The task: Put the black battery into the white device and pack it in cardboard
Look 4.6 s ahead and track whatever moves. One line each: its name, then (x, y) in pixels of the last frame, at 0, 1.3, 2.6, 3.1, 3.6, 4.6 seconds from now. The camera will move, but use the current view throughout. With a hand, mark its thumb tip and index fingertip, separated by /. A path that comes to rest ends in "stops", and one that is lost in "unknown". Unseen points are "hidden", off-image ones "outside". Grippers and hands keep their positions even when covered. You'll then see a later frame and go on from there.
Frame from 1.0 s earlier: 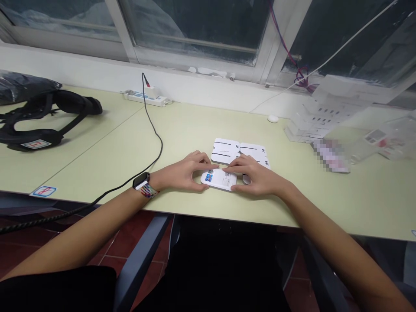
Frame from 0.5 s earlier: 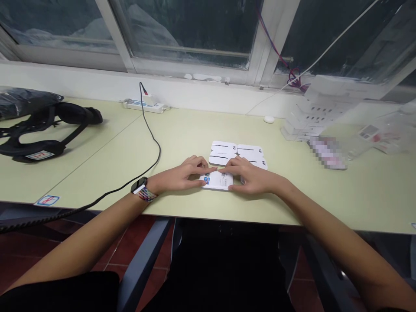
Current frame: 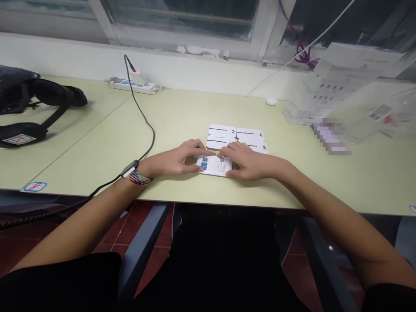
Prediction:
white device with black stripe: (214, 166) (214, 168) (221, 120) (222, 121) (222, 126) (221, 126)
white device with black stripe: (220, 142) (220, 142) (220, 142) (219, 146) (220, 152) (220, 154)
white device with black stripe: (254, 146) (254, 146) (245, 144) stops
left hand: (205, 168)/(218, 154) (207, 183)/(216, 163) (219, 123)/(221, 117) (228, 137)/(230, 124) (229, 139)/(230, 131) (226, 139)/(230, 128)
right hand: (226, 173)/(220, 163) (226, 173)/(212, 165) (243, 147)/(241, 133) (239, 146)/(240, 133) (239, 144)/(238, 133) (240, 141)/(241, 130)

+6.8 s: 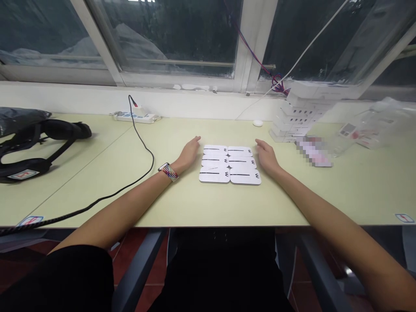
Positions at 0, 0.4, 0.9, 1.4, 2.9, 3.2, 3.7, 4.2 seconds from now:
left hand: (201, 143)/(204, 135) (198, 148)/(198, 141) stops

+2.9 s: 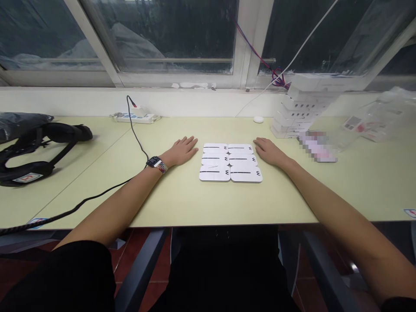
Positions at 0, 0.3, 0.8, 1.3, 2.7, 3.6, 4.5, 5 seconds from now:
white device with black stripe: (246, 174) (246, 174) (246, 174) (246, 174) (245, 174) (240, 195) (240, 201) (235, 203)
white back cover with blue label: hidden hidden hidden hidden hidden (239, 193) (239, 201) (234, 202)
left hand: (197, 148)/(198, 139) (197, 148)/(197, 139) (197, 148)/(198, 139) (198, 148)/(197, 140) (198, 148)/(198, 140) (224, 160)/(230, 153) (237, 213)/(250, 187) (237, 214)/(248, 183)
right hand: (255, 146)/(251, 141) (256, 146)/(252, 141) (256, 146)/(252, 142) (256, 146)/(252, 142) (251, 191)/(242, 182) (248, 185)/(256, 197) (253, 209)/(245, 211) (250, 204)/(240, 207)

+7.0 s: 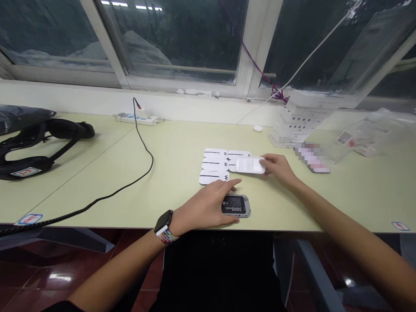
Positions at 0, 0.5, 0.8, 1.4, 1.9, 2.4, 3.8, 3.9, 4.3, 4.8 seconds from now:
white back cover with blue label: (250, 165) (242, 163) stops
black battery: (234, 205) (234, 205) (234, 205) (226, 207) (226, 205) (247, 204) (259, 206) stops
left hand: (238, 221)/(242, 181) (222, 222)/(227, 183) (218, 216)/(225, 180) (216, 214)/(222, 179) (218, 216)/(222, 180) (218, 218)/(223, 182) (217, 216)/(222, 182) (217, 216)/(223, 183) stops
right hand: (261, 161)/(257, 163) (251, 161)/(251, 162) (253, 161)/(253, 161) (222, 208)/(223, 212) (225, 207)/(228, 209) (250, 209)/(253, 202) (266, 213)/(269, 196) stops

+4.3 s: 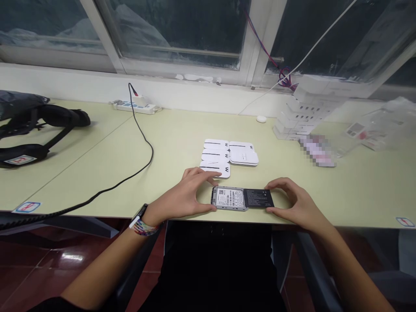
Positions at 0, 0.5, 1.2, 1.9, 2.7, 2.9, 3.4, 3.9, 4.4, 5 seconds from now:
white back cover with blue label: (244, 154) (244, 154) (244, 154) (244, 154) (244, 154) (244, 154) (243, 155) (235, 187) (232, 194) (230, 194)
black battery: (259, 198) (259, 198) (259, 194) (233, 191) (229, 196) (229, 196) (229, 198) (229, 198) hidden hidden
left hand: (216, 208)/(223, 175) (217, 209)/(224, 177) (217, 209)/(225, 178) (217, 209)/(224, 177) (215, 208)/(221, 172) (216, 208)/(223, 182) (216, 207)/(223, 184) (217, 206)/(222, 167) (217, 207)/(224, 184) (216, 205)/(225, 189)
right hand: (266, 206)/(269, 189) (265, 206)/(269, 189) (266, 202)/(271, 181) (229, 201)/(223, 164) (239, 197)/(230, 194) (242, 203)/(231, 204) (251, 168)/(245, 156) (245, 178)/(240, 180) (239, 185)/(233, 183) (240, 186)/(240, 190)

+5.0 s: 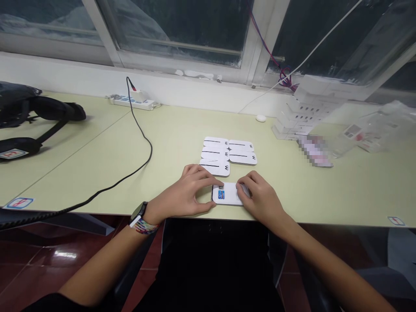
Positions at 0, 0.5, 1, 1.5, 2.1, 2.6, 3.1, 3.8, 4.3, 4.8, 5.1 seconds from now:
white device with black stripe: (230, 194) (230, 194) (229, 194) (229, 195) (229, 195) (229, 194) (229, 197) (231, 198) (233, 199) (244, 137) (241, 136)
white back cover with blue label: (230, 192) (229, 192) (229, 193) (229, 194) (230, 194) (230, 195) (229, 202) hidden hidden hidden hidden
left hand: (215, 203)/(225, 188) (218, 204)/(225, 189) (218, 205)/(224, 187) (218, 205)/(222, 189) (219, 200)/(224, 190) (217, 201)/(224, 187) (219, 204)/(216, 202) (222, 200)/(230, 199) (219, 208)/(233, 190) (217, 191)/(225, 173) (217, 191)/(225, 173)
right hand: (239, 184)/(239, 188) (247, 187)/(243, 185) (247, 203)/(242, 195) (246, 207)/(241, 196) (244, 202)/(242, 200) (244, 204)/(238, 183) (240, 205)/(244, 205) (243, 203)/(232, 199) (237, 216)/(232, 203) (247, 142)/(244, 138) (244, 140)/(238, 136)

